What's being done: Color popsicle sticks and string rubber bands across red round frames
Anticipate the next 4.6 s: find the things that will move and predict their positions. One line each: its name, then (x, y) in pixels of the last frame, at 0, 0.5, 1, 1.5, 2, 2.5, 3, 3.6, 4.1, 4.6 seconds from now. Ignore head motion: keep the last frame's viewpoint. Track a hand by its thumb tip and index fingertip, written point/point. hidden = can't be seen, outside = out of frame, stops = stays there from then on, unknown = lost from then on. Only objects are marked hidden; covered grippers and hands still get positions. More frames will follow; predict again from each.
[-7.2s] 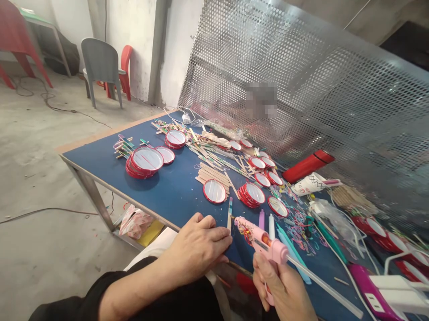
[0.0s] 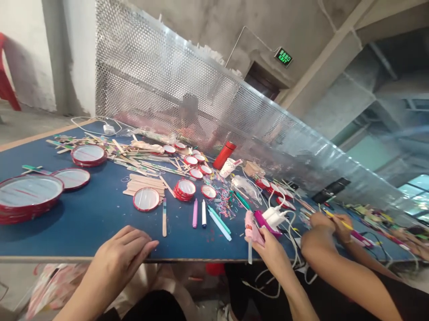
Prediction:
pink hot glue gun: (252, 229) (241, 228) stops
red round frame with rubber bands: (186, 186) (186, 186) (186, 186) (186, 190) (170, 229) (169, 236) (166, 229) stops
left hand: (155, 242)/(151, 253) (157, 236)/(144, 256) (152, 237)/(139, 263) (153, 241)/(137, 261) (148, 242)/(155, 233) (156, 244)/(165, 231) (152, 230)/(161, 223) (153, 228)/(159, 223) (153, 229)/(160, 226) (152, 231)/(162, 229)
right hand: (246, 234)/(252, 238) (236, 229)/(237, 226) (188, 195)/(191, 185) (180, 197)/(189, 178) (164, 238)/(176, 215) (175, 253)/(175, 210) (169, 252)/(175, 206) (165, 251)/(172, 205) (168, 247)/(169, 208) (159, 228)/(164, 211)

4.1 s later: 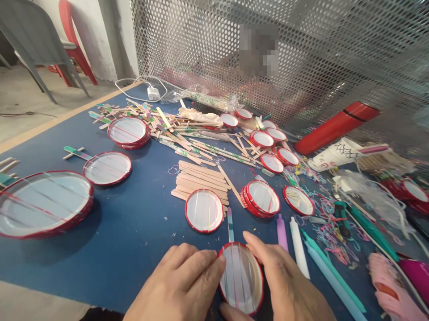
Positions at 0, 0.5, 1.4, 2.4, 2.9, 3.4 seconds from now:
red round frame with rubber bands: (241, 279) (239, 278) (230, 267) stops
left hand: (223, 290)/(228, 264) (217, 278)/(231, 270) (194, 277)/(182, 293) outside (194, 297)/(168, 313) (199, 255)/(185, 276)
right hand: (235, 286)/(241, 231) (231, 279)/(235, 239) (250, 245)/(244, 226) (265, 162)/(270, 154) (278, 180)/(280, 173) (278, 177)/(280, 169)

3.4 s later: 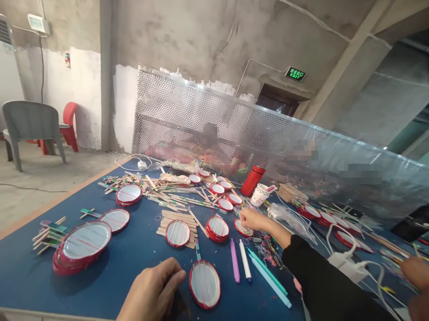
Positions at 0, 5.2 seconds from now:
left hand: (183, 270)/(175, 289) (174, 268)/(164, 295)

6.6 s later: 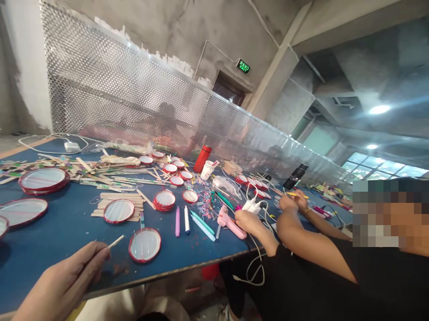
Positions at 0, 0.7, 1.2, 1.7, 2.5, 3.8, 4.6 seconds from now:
popsicle stick with colored tip: (142, 222) (142, 222) (142, 222) (142, 222) (142, 222) (139, 236) (119, 253)
red round frame with rubber bands: (145, 245) (145, 245) (145, 245) (145, 245) (145, 245) (146, 269) (132, 284)
left hand: (110, 255)/(108, 258) (108, 254)/(106, 273) (106, 253)/(98, 278) (107, 250)/(97, 276) (106, 249)/(98, 276) (105, 248)/(104, 268) (106, 249)/(102, 272)
right hand: (233, 222)/(235, 216) (203, 195)/(206, 191) (191, 217)/(194, 224) (204, 205)/(209, 206) (199, 211)/(202, 220) (135, 273)/(159, 230) (124, 297)/(141, 248)

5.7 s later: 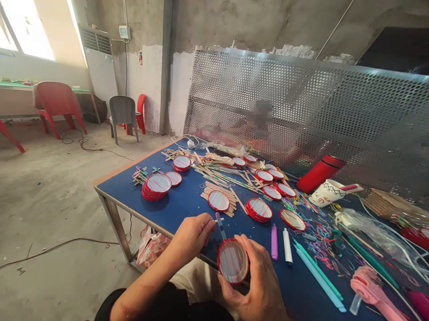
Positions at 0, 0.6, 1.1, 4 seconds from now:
red round frame with rubber bands: (233, 261) (232, 261) (233, 262) (157, 182)
left hand: (215, 220)/(211, 234) (215, 220)/(210, 235) (218, 225)/(211, 235) (212, 248)/(222, 249)

